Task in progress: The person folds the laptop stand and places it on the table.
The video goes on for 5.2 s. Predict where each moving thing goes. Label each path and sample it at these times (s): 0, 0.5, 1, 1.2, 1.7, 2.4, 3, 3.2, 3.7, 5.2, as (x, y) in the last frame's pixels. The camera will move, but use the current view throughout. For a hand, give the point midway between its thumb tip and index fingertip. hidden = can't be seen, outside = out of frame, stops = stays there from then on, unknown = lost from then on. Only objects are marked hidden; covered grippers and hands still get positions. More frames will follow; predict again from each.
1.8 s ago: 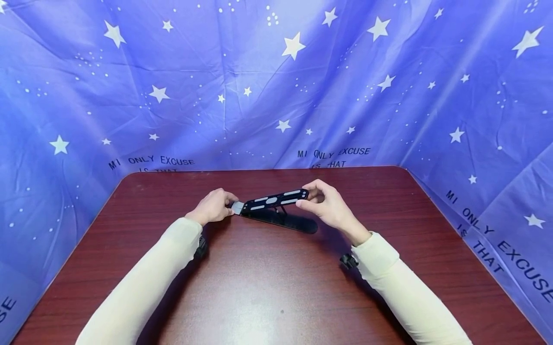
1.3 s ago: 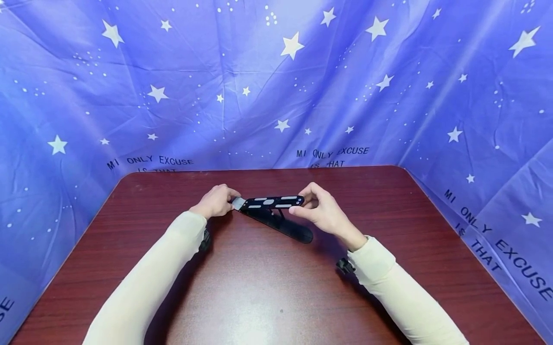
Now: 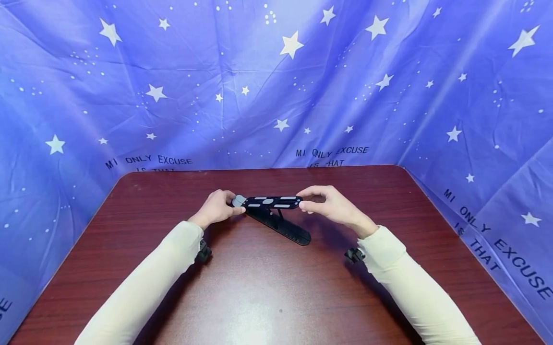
left hand: (242, 203) (243, 202) (245, 200) (246, 199) (249, 197) (252, 197) (258, 197) (259, 197) (260, 197) (262, 223)
right hand: (303, 203) (301, 206) (297, 211) (295, 213) (288, 218) (283, 221) (280, 224) (279, 225) (280, 224) (282, 219)

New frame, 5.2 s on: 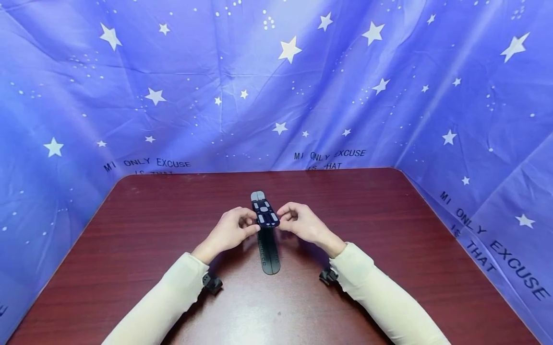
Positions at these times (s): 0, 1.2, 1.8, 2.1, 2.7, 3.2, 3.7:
left hand: (261, 225) (261, 225) (261, 224) (260, 224) (260, 217) stops

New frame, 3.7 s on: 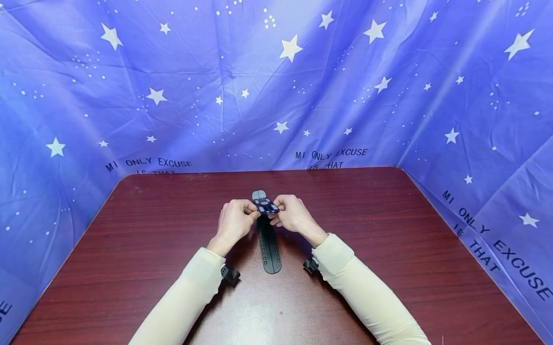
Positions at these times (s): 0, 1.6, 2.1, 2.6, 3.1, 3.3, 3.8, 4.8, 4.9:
black folding laptop stand: (265, 207) (265, 210) (265, 211) (265, 213) (265, 216) (265, 217) (265, 219) (266, 226) (265, 227)
left hand: (262, 213) (261, 213) (260, 211) (260, 213) (261, 216) (261, 218) (262, 221) (261, 231) (261, 231)
right hand: (278, 214) (276, 210) (275, 210) (276, 211) (275, 214) (274, 216) (275, 219) (276, 227) (276, 229)

